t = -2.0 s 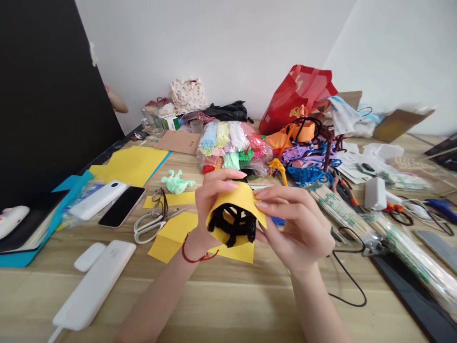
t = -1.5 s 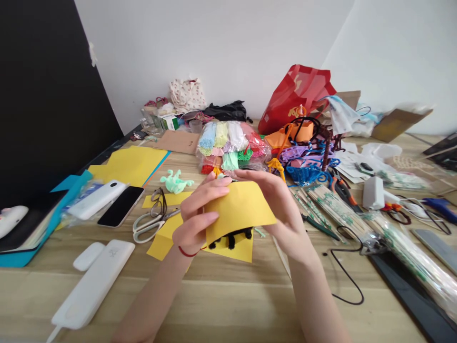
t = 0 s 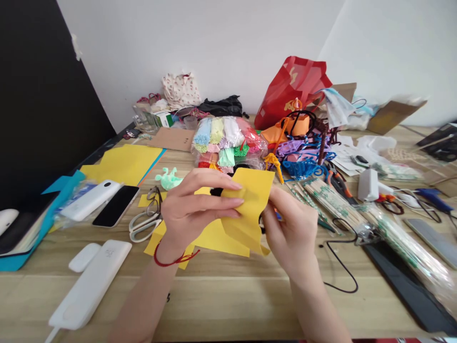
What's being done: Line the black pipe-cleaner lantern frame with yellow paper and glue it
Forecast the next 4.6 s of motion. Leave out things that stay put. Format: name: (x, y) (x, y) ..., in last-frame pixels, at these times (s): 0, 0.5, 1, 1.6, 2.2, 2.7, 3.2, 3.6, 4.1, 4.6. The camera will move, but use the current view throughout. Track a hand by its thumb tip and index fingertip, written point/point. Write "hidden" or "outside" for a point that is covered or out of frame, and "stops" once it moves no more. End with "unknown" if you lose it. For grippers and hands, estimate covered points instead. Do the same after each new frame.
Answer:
black pipe-cleaner lantern frame: (261, 221) (255, 219) (256, 209) (261, 242) (269, 226) (271, 226) (261, 220) (254, 215) (255, 228) (263, 228)
yellow paper strip: (248, 205) (241, 212) (242, 209) (246, 217) (252, 210) (254, 209) (246, 231) (241, 242) (235, 247) (249, 212)
left hand: (242, 212)/(245, 206) (235, 211)/(238, 210) (234, 219)/(238, 213) (238, 233)/(251, 197) (233, 215)/(249, 195) (240, 213)/(251, 199) (242, 223)/(238, 211) (244, 228)/(246, 228) (249, 230)/(246, 228) (245, 217)/(255, 207)
right hand: (261, 199)/(240, 192) (259, 203)/(239, 192) (259, 205)/(253, 204) (267, 214)/(267, 208) (270, 201)/(287, 171) (269, 198)/(283, 172) (263, 208)/(275, 192) (260, 217)/(248, 226) (254, 212)/(250, 218) (265, 198)/(268, 199)

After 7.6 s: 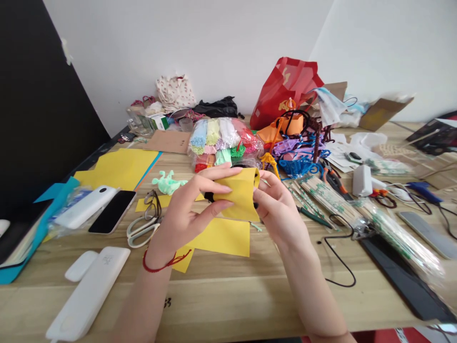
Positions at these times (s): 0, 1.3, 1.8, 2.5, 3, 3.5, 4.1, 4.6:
black pipe-cleaner lantern frame: (210, 195) (209, 193) (213, 188) (208, 187) (211, 184) (237, 194) (237, 199) (230, 225)
yellow paper strip: (238, 193) (241, 186) (243, 183) (239, 184) (240, 183) (227, 182) (215, 184) (226, 175)
left hand: (230, 202)/(230, 196) (236, 210)/(238, 203) (239, 205)/(244, 189) (234, 201)/(236, 192) (226, 196)/(231, 197) (211, 186)/(217, 181) (200, 173)/(203, 177) (211, 175)/(201, 172)
right hand: (247, 185)/(254, 179) (245, 186)/(240, 186) (244, 187)/(245, 174) (248, 185)/(255, 165) (249, 184)/(255, 167) (247, 190)/(246, 183) (247, 193)/(246, 184) (234, 216)/(224, 200)

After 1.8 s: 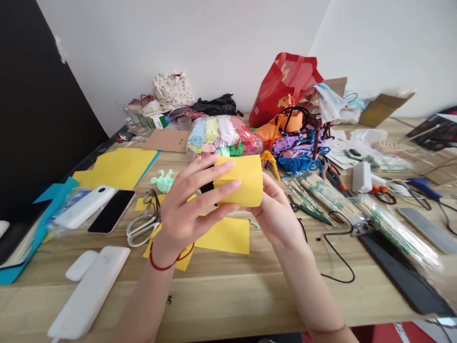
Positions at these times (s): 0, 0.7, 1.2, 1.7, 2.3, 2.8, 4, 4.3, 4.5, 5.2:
black pipe-cleaner lantern frame: (209, 187) (205, 185) (208, 183) (235, 193) (235, 197) (229, 223) (211, 205) stops
yellow paper strip: (241, 181) (237, 183) (238, 181) (225, 180) (213, 183) (224, 173) (227, 183) (225, 187) (224, 187) (215, 191)
left hand: (237, 203)/(242, 187) (232, 199)/(233, 190) (223, 195)/(228, 195) (209, 184)/(215, 179) (197, 172)/(200, 175) (209, 174)/(199, 171) (229, 190)/(235, 193) (227, 181)/(236, 188) (227, 180)/(231, 184) (213, 185)/(206, 174)
right hand: (242, 185)/(243, 172) (246, 183)/(253, 163) (247, 182)/(253, 165) (246, 188)/(245, 181) (245, 191)/(244, 182) (234, 214)/(223, 198) (232, 184)/(229, 186) (235, 188)/(231, 173) (236, 189)/(229, 177) (228, 190)/(227, 184)

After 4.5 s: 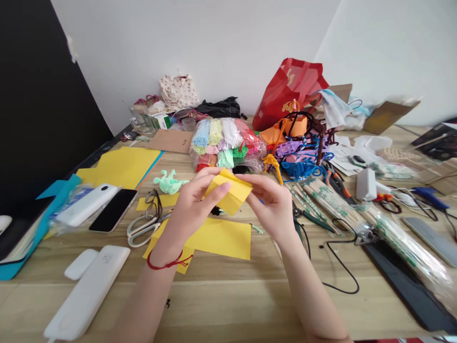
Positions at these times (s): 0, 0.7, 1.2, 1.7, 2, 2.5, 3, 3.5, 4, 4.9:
black pipe-cleaner lantern frame: (216, 210) (216, 210) (212, 199) (221, 186) (225, 190) (232, 190) (235, 188) (238, 180) (231, 182) (227, 186)
yellow paper strip: (229, 191) (220, 194) (181, 172) (163, 178) (174, 191) (180, 189) (191, 193) (193, 188) (185, 176) (184, 181)
left hand: (233, 183)/(236, 187) (218, 187)/(211, 177) (182, 173)/(153, 165) (163, 168)/(139, 169) (175, 178)/(158, 188) (185, 175)/(159, 165) (189, 184)/(196, 183) (162, 221)/(210, 172) (216, 186)/(188, 163) (187, 182)/(190, 158)
right hand: (241, 193)/(234, 180) (232, 193)/(231, 187) (220, 206)/(216, 192) (240, 201)/(245, 179) (248, 200)/(257, 191) (251, 201)/(260, 188) (250, 200)/(260, 184) (248, 199)/(259, 180) (250, 199)/(255, 180) (243, 203)/(248, 184)

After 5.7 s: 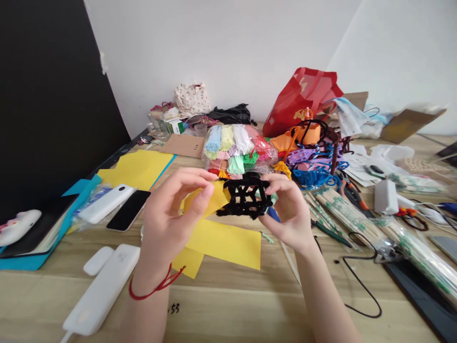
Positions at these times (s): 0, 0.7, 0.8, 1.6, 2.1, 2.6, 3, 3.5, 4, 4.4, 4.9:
black pipe-cleaner lantern frame: (246, 196) (248, 198) (247, 198) (251, 199) (248, 199) (246, 200) (247, 202) (250, 202) (249, 207) (246, 206) (241, 209)
yellow paper strip: (208, 198) (197, 196) (201, 199) (210, 201) (203, 196) (207, 203) (212, 208) (216, 206) (224, 218) (214, 219) (218, 214)
left hand: (212, 187)/(214, 189) (215, 195)/(190, 171) (208, 190)/(199, 178) (196, 215)/(215, 186) (203, 190)/(201, 168) (174, 200)/(216, 186) (206, 202)/(229, 205) (214, 211)/(233, 214) (208, 212)/(245, 222) (211, 199)/(234, 206) (212, 198)/(225, 206)
right hand: (258, 211)/(266, 197) (260, 211)/(269, 205) (260, 211)/(269, 205) (261, 209)/(273, 205) (260, 210)/(269, 205) (258, 211)/(267, 201) (257, 215)/(266, 198) (258, 217)/(267, 198) (256, 215)/(264, 197) (254, 218)/(256, 198) (255, 220)/(254, 201)

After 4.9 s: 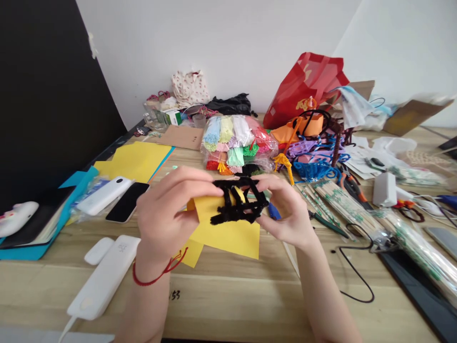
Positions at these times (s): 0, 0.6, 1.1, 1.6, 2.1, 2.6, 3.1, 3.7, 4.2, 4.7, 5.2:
black pipe-cleaner lantern frame: (240, 200) (244, 190) (247, 187) (251, 186) (254, 182) (254, 185) (257, 186) (258, 187) (260, 185) (265, 184) (256, 182)
yellow paper strip: (216, 205) (234, 190) (246, 189) (247, 186) (249, 182) (250, 184) (255, 184) (252, 189) (254, 191) (258, 183) (252, 179)
left hand: (209, 188)/(223, 197) (211, 182)/(208, 188) (224, 188)/(228, 210) (227, 194)/(244, 184) (234, 200)/(255, 204) (240, 205)/(253, 205) (240, 198)/(232, 194) (252, 205)/(230, 199) (260, 219)/(261, 217) (229, 192)/(232, 190) (226, 195)/(233, 194)
right hand: (254, 212)/(253, 193) (258, 205)/(266, 185) (263, 200)/(268, 186) (265, 195)/(265, 202) (274, 195)/(288, 180) (271, 192)/(274, 190) (274, 192)/(269, 189) (278, 190)/(273, 187) (278, 192)/(261, 179) (259, 207)/(266, 194) (256, 202)/(267, 196)

